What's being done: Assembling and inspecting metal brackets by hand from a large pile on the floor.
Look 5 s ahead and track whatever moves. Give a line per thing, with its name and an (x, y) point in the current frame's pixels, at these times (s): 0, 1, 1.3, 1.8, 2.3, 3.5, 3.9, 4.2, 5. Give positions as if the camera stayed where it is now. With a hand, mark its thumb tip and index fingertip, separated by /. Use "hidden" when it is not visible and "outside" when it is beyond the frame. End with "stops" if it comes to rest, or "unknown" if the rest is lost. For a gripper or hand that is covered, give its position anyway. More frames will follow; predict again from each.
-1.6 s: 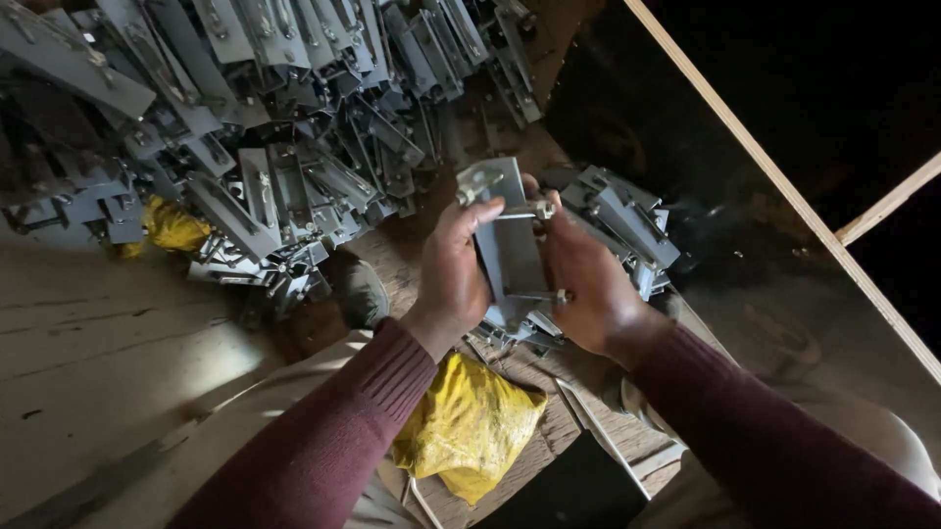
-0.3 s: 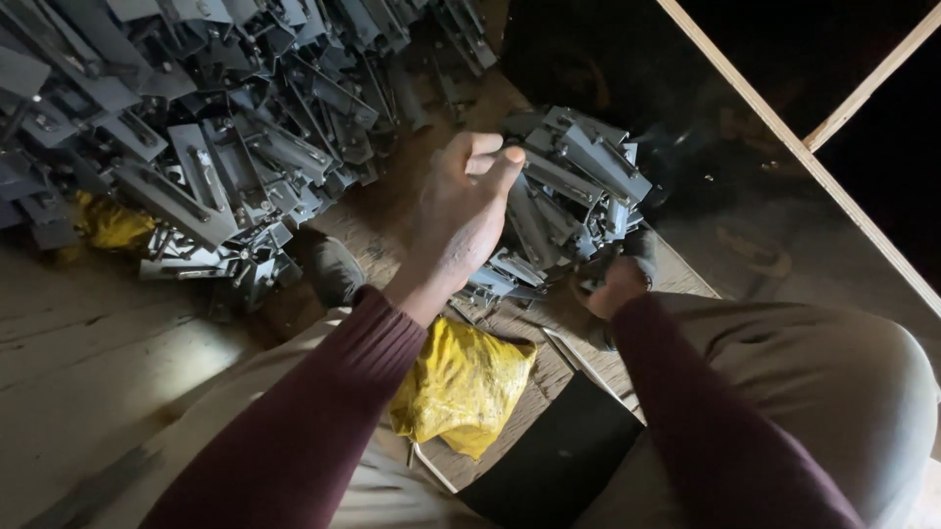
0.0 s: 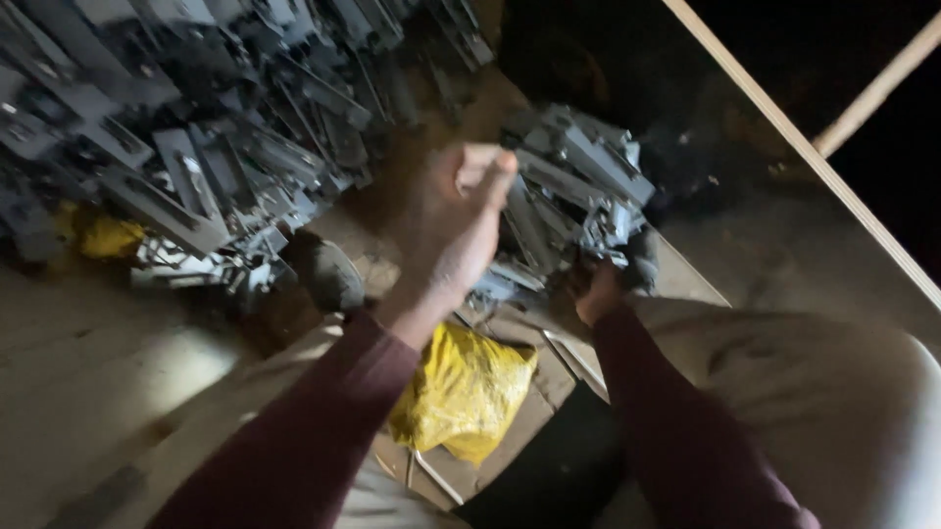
grey metal bracket with bolts: hidden hidden hidden (459, 74) (452, 67) (424, 170) (469, 186) (465, 216) (465, 210)
left hand: (522, 149)/(513, 157) (509, 158)/(504, 156) (434, 174)/(427, 150) (397, 174)/(399, 142) (414, 184)/(427, 167) (406, 110)/(427, 123) (477, 118)/(483, 141) (484, 152)/(481, 169) (487, 162)/(484, 175)
right hand: (600, 252)/(581, 253) (644, 237)/(663, 230) (679, 141)/(704, 136) (456, 95)/(468, 88) (466, 80)/(465, 86) (485, 234)/(478, 200) (507, 162)/(512, 134) (505, 179)/(504, 154) (508, 200)/(524, 169)

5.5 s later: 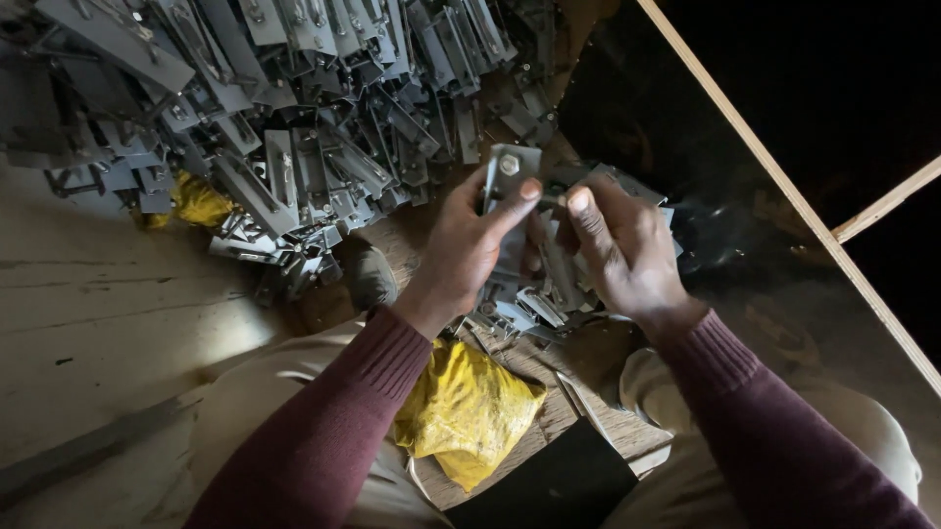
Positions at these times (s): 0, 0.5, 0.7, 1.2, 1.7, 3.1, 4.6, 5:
grey metal bracket with bolts: (510, 220) (482, 205) (478, 204) (481, 208) (460, 204) (467, 210) (507, 204) (535, 220)
left hand: (539, 190)/(533, 200) (498, 152)/(496, 173) (501, 147)/(496, 167) (500, 156)/(497, 177) (494, 177)/(455, 161) (520, 191)/(447, 149) (528, 246)/(502, 164) (560, 249)/(541, 189)
right hand: (578, 193)/(560, 222) (535, 242)/(541, 262) (533, 259)/(540, 244) (530, 260)/(544, 263) (521, 237)/(534, 207) (520, 261)/(528, 278) (557, 196)/(572, 166) (583, 174)/(563, 230)

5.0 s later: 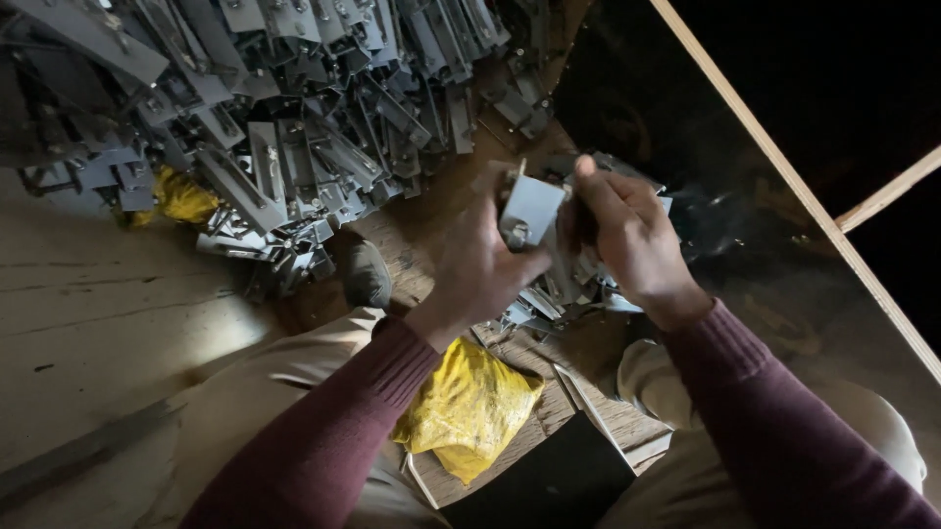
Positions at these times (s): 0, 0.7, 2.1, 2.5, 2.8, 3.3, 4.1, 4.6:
grey metal bracket with bolts: (529, 215) (532, 221) (524, 214) (520, 209) (500, 220) (526, 194) (633, 203) (582, 208)
left hand: (556, 244)/(535, 182) (571, 244)/(540, 189) (566, 242)/(535, 197) (550, 243)/(530, 189) (518, 228)/(524, 182) (524, 178)/(499, 160) (546, 185)/(538, 170) (550, 216)/(547, 203)
right hand: (579, 166)/(559, 225) (572, 168)/(560, 237) (564, 190)/(551, 192) (574, 174)/(548, 226) (584, 148)/(558, 175) (578, 198)/(538, 183) (626, 216)/(648, 211) (565, 234)/(580, 206)

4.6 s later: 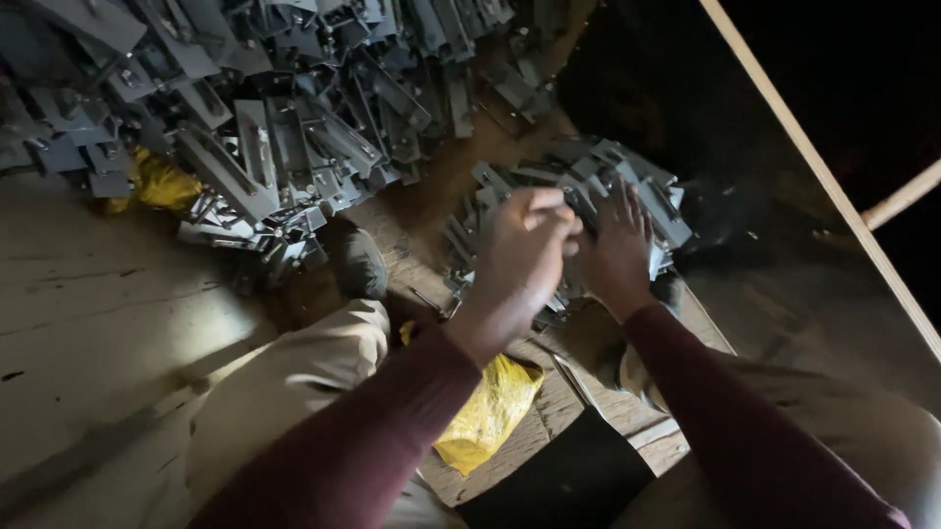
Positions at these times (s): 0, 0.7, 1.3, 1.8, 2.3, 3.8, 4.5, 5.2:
grey metal bracket with bolts: (518, 91) (529, 69) (521, 87) (487, 154) (539, 182) (533, 219) (535, 218) (525, 216)
left hand: (571, 210)/(564, 195) (491, 214)/(463, 195) (478, 193)/(477, 189) (458, 92)/(485, 104) (576, 151)/(558, 140) (540, 150)/(542, 211) (538, 161)/(529, 220) (522, 149)/(530, 203)
right hand: (573, 226)/(588, 197) (517, 105)/(526, 84) (501, 93)/(536, 98) (433, 182)/(497, 175) (525, 225)/(535, 208) (557, 174)/(566, 153) (578, 162)/(568, 192) (584, 157)/(575, 181)

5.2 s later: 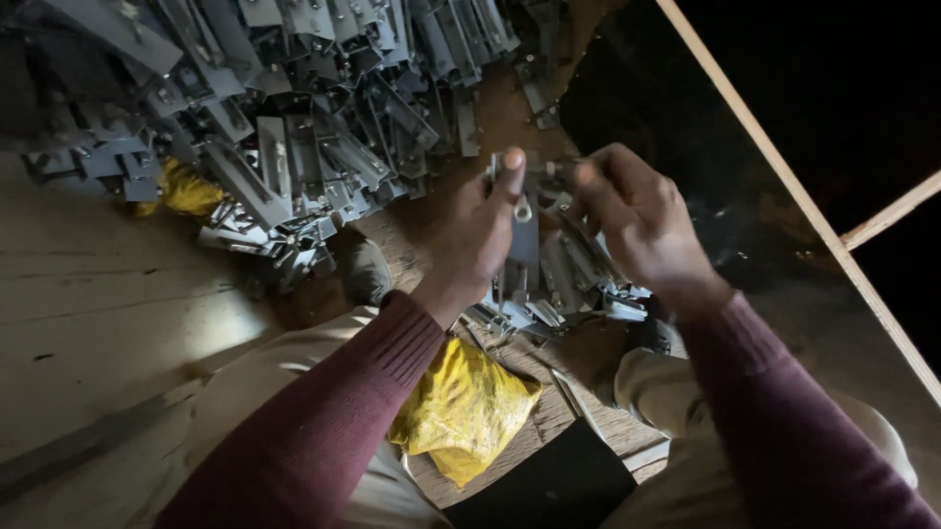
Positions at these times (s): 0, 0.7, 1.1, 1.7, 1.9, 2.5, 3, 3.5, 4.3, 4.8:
grey metal bracket with bolts: (518, 223) (474, 201) (479, 204) (477, 203) (479, 204) (480, 184) (497, 189) (502, 189) (509, 193) (510, 194)
left hand: (516, 163)/(526, 214) (423, 122)/(477, 157) (428, 124)/(480, 161) (426, 124)/(477, 163) (432, 124)/(482, 164) (518, 161)/(498, 169) (543, 176)/(482, 142) (547, 172)/(491, 131) (543, 190)/(504, 159) (547, 192)/(506, 163)
right hand: (573, 172)/(567, 194) (520, 265)/(532, 247) (520, 266)/(537, 264) (514, 274)/(527, 258) (521, 255)/(548, 283) (535, 205)/(553, 174) (573, 175)/(568, 223) (549, 184)/(563, 198) (550, 187)/(563, 224) (568, 178)/(553, 243)

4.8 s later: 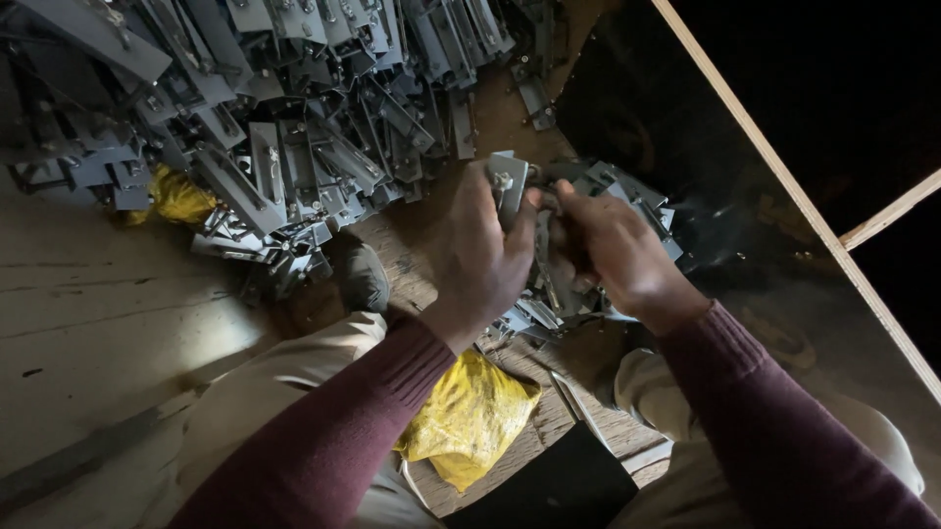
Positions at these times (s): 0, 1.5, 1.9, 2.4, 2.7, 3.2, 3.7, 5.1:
grey metal bracket with bolts: (507, 198) (461, 201) (465, 205) (464, 205) (466, 206) (472, 208) (481, 202) (550, 220)
left hand: (544, 195)/(503, 167) (487, 154)/(450, 150) (500, 160)/(459, 155) (496, 159)/(456, 155) (503, 162)/(464, 156) (508, 166)/(464, 159) (513, 172)/(483, 166) (516, 151)/(556, 153)
right hand: (565, 181)/(552, 247) (501, 259)/(516, 237) (510, 257)/(535, 257) (524, 256)/(536, 246) (521, 259)/(542, 241) (525, 246)/(553, 273) (520, 223)/(539, 205) (596, 171)/(523, 187)

